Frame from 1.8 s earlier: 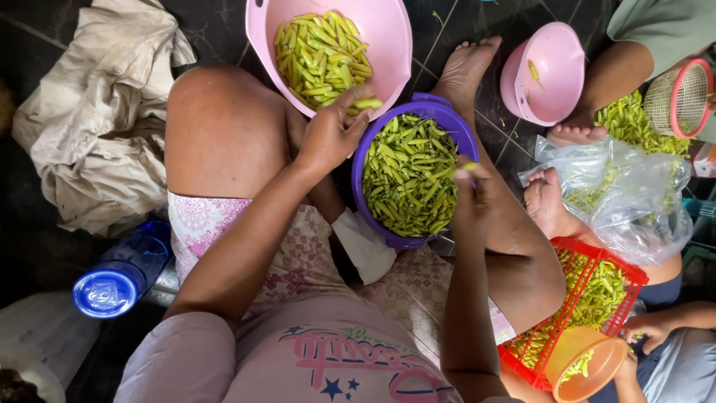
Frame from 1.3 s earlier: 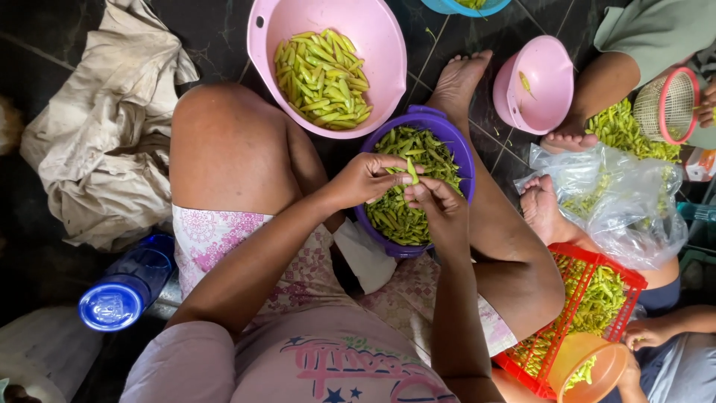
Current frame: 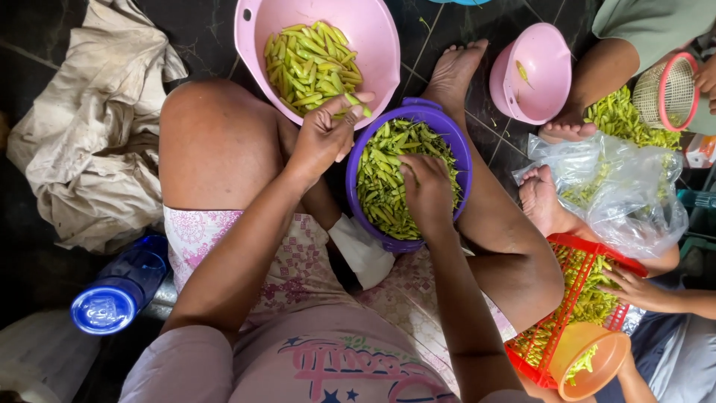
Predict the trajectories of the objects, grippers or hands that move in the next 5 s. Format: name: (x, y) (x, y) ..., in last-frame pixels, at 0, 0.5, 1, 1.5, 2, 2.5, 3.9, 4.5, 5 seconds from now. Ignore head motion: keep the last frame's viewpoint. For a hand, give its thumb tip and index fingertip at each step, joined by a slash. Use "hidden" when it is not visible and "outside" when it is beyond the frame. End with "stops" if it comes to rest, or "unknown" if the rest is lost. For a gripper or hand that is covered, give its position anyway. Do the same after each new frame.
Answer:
green chili pepper: hidden (407, 163) (398, 158) (382, 133) (340, 92) hidden hidden hidden hidden
green chili pepper: hidden hidden hidden hidden hidden (403, 147) (353, 110) hidden hidden
left hand: (358, 110)/(369, 99) (372, 132)/(358, 72) (395, 163)/(402, 153) (381, 136)/(391, 129) (341, 101)/(345, 73) (392, 148)/(403, 118) (352, 109)/(363, 96) (395, 158)/(402, 138) (396, 157)/(401, 150)
right hand: (404, 163)/(398, 152) (408, 173)/(416, 161) (404, 180)/(394, 181) (435, 179)/(423, 166) (408, 145)/(401, 128) (406, 164)/(407, 152) (389, 132)/(387, 124) (418, 156)/(422, 148) (411, 153)/(413, 149)

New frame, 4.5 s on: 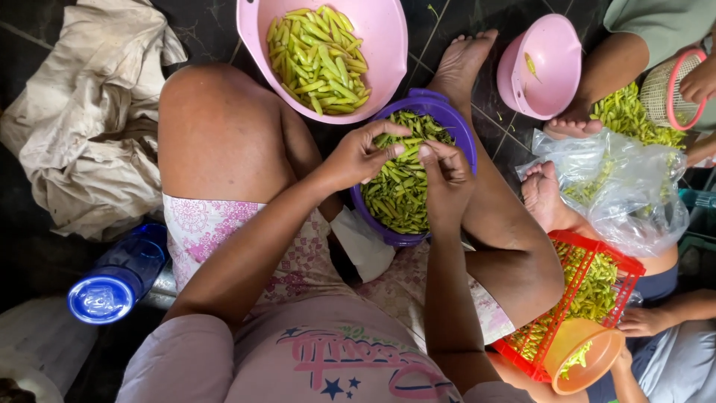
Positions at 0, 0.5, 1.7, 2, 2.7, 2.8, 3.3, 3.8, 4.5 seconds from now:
green chili pepper: hidden hidden (431, 166) (418, 153) (403, 142) (403, 144) (383, 128) hidden hidden
green chili pepper: hidden hidden hidden hidden hidden hidden hidden (442, 127) (393, 145)
left hand: (399, 150)/(407, 129) (400, 148)/(406, 141) (352, 112)/(342, 62) (395, 146)/(406, 121) (399, 144)/(402, 140) (398, 144)/(402, 142) (392, 133)/(393, 127) (370, 110)/(355, 60) (393, 148)/(399, 139)
right hand: (422, 148)/(427, 140) (416, 145)/(418, 142) (438, 172)/(447, 158) (433, 160)/(436, 152) (417, 144)/(418, 137) (418, 145)/(416, 140) (435, 137)/(437, 119) (440, 130)/(438, 125) (393, 162)/(390, 162)

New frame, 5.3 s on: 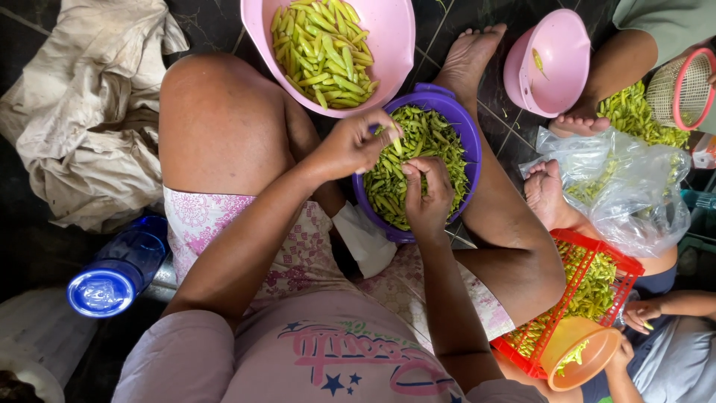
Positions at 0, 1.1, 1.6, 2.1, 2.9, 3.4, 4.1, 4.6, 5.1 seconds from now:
green chili pepper: hidden (418, 137) (406, 142) (391, 131) hidden hidden hidden hidden hidden
green chili pepper: hidden hidden hidden hidden (430, 176) (411, 142) (407, 139) (401, 141) hidden
left hand: (392, 132)/(396, 130) (400, 137)/(408, 110) (395, 141)/(404, 135) (392, 137)/(398, 128) (373, 118)/(375, 77) (396, 146)/(406, 142) (399, 146)/(410, 145) (400, 144)/(411, 143) (375, 120)/(376, 102)
right hand: (414, 163)/(407, 164) (429, 140)/(436, 135) (420, 139)/(419, 142) (473, 137)/(470, 129) (429, 180)/(434, 169) (423, 141)/(427, 130) (419, 144)/(418, 144) (455, 154)/(463, 143) (440, 185)/(442, 179)

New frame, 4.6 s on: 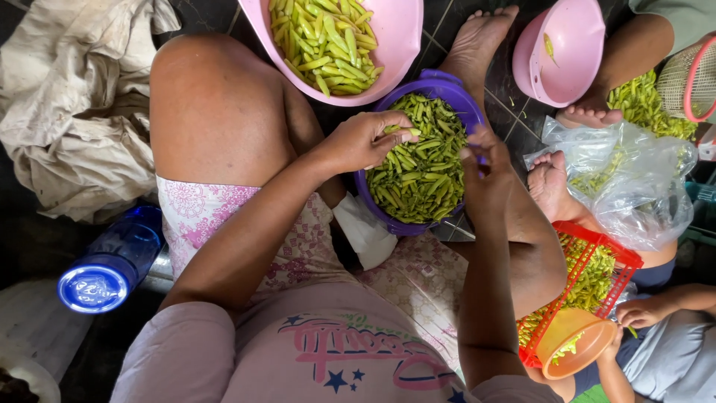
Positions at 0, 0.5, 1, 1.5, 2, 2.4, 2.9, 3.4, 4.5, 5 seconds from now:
green chili pepper: hidden hidden hidden (407, 142) (409, 148) (417, 161) (409, 152) (395, 105) hidden hidden
green chili pepper: hidden hidden hidden hidden hidden hidden hidden hidden (420, 161) (407, 109)
left hand: (405, 136)/(416, 135) (380, 110)/(382, 90) (386, 127)/(398, 68) (409, 150)/(419, 142) (407, 152)/(424, 144) (408, 164)/(427, 153) (403, 155)/(419, 149) (391, 117)/(404, 111) (410, 155)/(421, 148) (400, 120)/(408, 110)
right hand: (461, 148)/(470, 137) (444, 179)/(446, 173) (439, 187)/(440, 178) (430, 146)/(431, 141) (429, 152)/(428, 148) (440, 160)/(433, 160) (479, 153)/(478, 151) (406, 183)/(407, 167) (437, 164)/(434, 160) (446, 185)/(433, 172)

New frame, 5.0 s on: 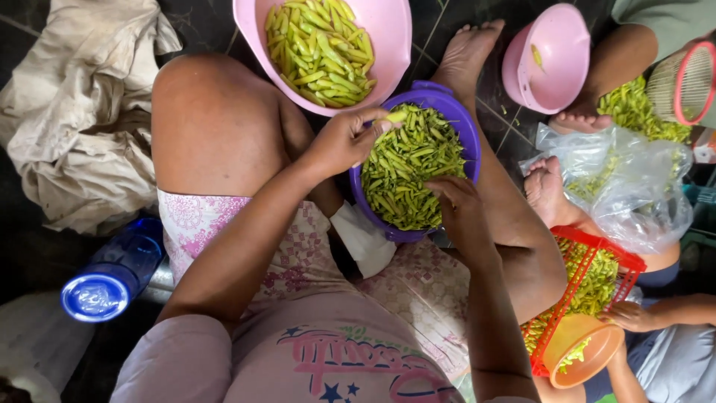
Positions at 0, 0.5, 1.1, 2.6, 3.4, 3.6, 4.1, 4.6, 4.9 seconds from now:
green chili pepper: (395, 116) (353, 78) hidden hidden hidden hidden hidden hidden hidden
green chili pepper: hidden hidden (440, 172) (372, 99) hidden hidden hidden hidden hidden
green chili pepper: hidden hidden hidden hidden (399, 157) (399, 156) (398, 169) (377, 125) (373, 111)
left hand: (388, 127)/(396, 117) (351, 94)/(365, 87) (366, 114)/(372, 72) (369, 112)/(376, 101) (400, 157)/(408, 147) (398, 157)/(405, 150) (398, 165)/(406, 162) (379, 129)/(384, 119) (369, 116)/(373, 104)
right hand: (439, 188)/(426, 176) (425, 213)/(416, 193) (448, 174)/(455, 162) (431, 159)/(429, 151) (416, 163)/(417, 153) (416, 162)/(419, 154) (417, 175)/(415, 175) (445, 138)/(448, 126) (413, 123)/(417, 107)

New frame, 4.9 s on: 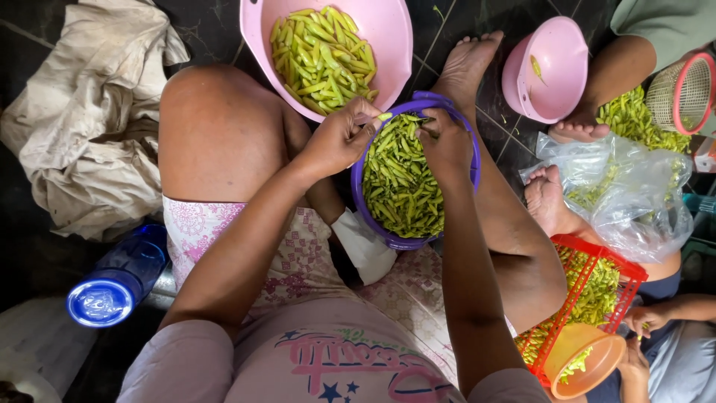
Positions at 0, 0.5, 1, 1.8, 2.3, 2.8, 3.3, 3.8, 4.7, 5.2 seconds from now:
green chili pepper: hidden (440, 166) (412, 165) (406, 176) (375, 147) hidden hidden hidden hidden hidden
left hand: (378, 122)/(381, 111) (387, 138)/(400, 95) (408, 159)/(414, 159) (399, 172)/(411, 168) (377, 157)/(378, 144) (343, 114)/(337, 58) (379, 133)/(377, 93) (345, 105)/(335, 48) (359, 120)/(371, 83) (388, 157)/(412, 122)
right hand: (420, 130)/(425, 114) (451, 164)/(452, 158) (422, 169)/(423, 162) (433, 170)/(425, 172) (412, 123)/(413, 119) (442, 155)/(449, 138) (426, 161)/(429, 149) (413, 136)/(411, 119) (419, 163)/(417, 153) (428, 169)/(428, 159)

